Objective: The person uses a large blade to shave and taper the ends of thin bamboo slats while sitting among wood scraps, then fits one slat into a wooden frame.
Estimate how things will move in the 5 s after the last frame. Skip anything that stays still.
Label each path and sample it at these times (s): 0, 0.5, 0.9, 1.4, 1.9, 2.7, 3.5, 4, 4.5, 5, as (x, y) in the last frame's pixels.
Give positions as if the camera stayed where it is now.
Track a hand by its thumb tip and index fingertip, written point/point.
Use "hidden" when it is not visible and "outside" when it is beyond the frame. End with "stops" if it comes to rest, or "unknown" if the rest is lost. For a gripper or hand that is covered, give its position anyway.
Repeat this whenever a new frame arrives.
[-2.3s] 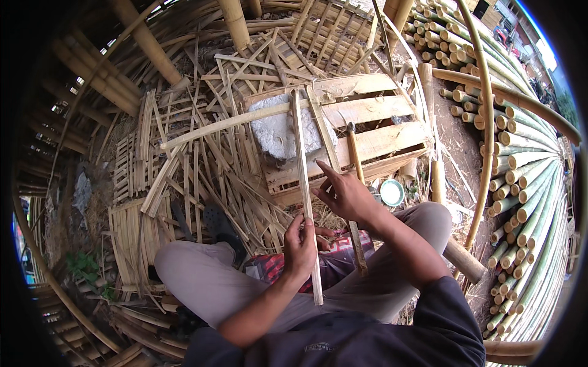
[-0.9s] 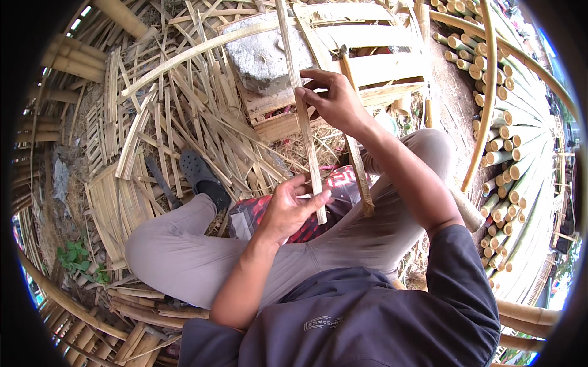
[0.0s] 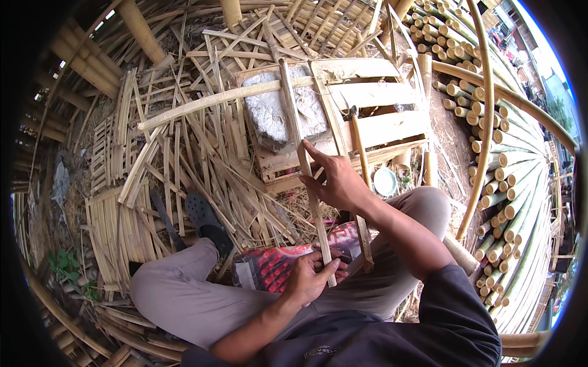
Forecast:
pale flat bamboo slat: (305, 168) (307, 171) (310, 175) (307, 174) (307, 174) (308, 174) (303, 180) (298, 174) (302, 176) (307, 182)
left hand: (336, 261)/(341, 254) (340, 265)/(344, 258) (340, 262)/(342, 259) (337, 260)/(340, 257) (333, 257)/(340, 258) (281, 140)/(277, 109) (278, 86)/(272, 63) (281, 95)/(280, 68) (285, 90)/(280, 64) (288, 90)/(280, 63)
right hand: (305, 179)/(307, 140) (304, 179)/(307, 140) (305, 179)/(306, 146) (306, 181)/(305, 142) (306, 185)/(307, 144) (306, 183)/(306, 139) (299, 185)/(300, 144) (301, 189)/(300, 147) (303, 187)/(306, 141) (317, 219)/(308, 149)

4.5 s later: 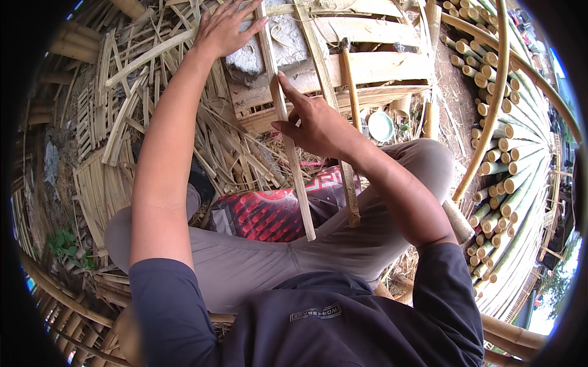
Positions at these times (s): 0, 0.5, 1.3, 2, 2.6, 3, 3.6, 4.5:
pale flat bamboo slat: (281, 112) (286, 119) (282, 111) (281, 109) (283, 109) (281, 107) (277, 108) (269, 106)
right hand: (280, 123)/(283, 71) (295, 161)/(284, 79) (295, 165)/(279, 88) (295, 164)/(287, 90) (296, 159)/(286, 86) (297, 159)/(285, 86) (316, 134)/(310, 74) (411, 47)/(400, 41)

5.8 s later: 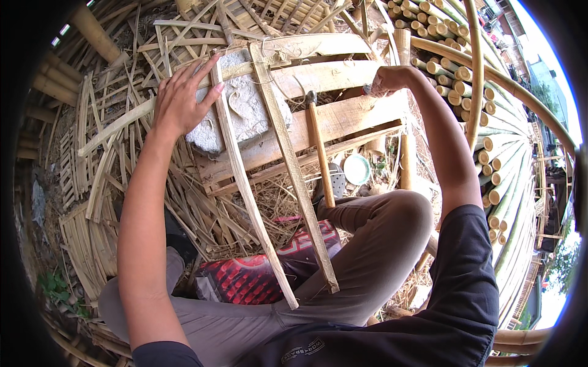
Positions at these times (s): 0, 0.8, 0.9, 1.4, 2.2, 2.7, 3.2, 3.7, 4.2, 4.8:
pale flat bamboo slat: hidden (242, 174) (243, 175) (245, 175) (250, 172) (251, 173) stops
small metal nail: hidden hidden hidden (388, 60) (276, 69) (290, 81) (294, 75) hidden hidden hidden
right hand: (376, 89)/(373, 91) (395, 74)/(396, 70) (396, 72)/(396, 62) (401, 58)/(395, 50) (284, 64)/(279, 60) (296, 74)/(292, 71) (296, 75)/(292, 71) (257, 86)/(253, 81) (349, 21)/(347, 21) (304, 103)/(302, 100)

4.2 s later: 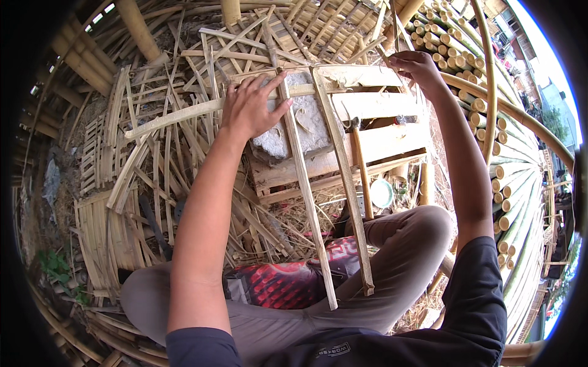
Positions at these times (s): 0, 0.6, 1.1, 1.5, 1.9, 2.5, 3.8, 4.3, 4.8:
left hand: (290, 101)/(282, 73) (291, 102)/(283, 72) (291, 102)/(282, 73) (295, 101)/(285, 72) (294, 101)/(284, 72) (297, 101)/(288, 72) (290, 104)/(273, 76) stops
right hand: (392, 59)/(390, 59) (352, 127)/(349, 124) (386, 23)/(389, 19) (318, 141)/(318, 136) (307, 144)/(306, 139) (374, 33)/(372, 29) (286, 79)/(286, 76) stops

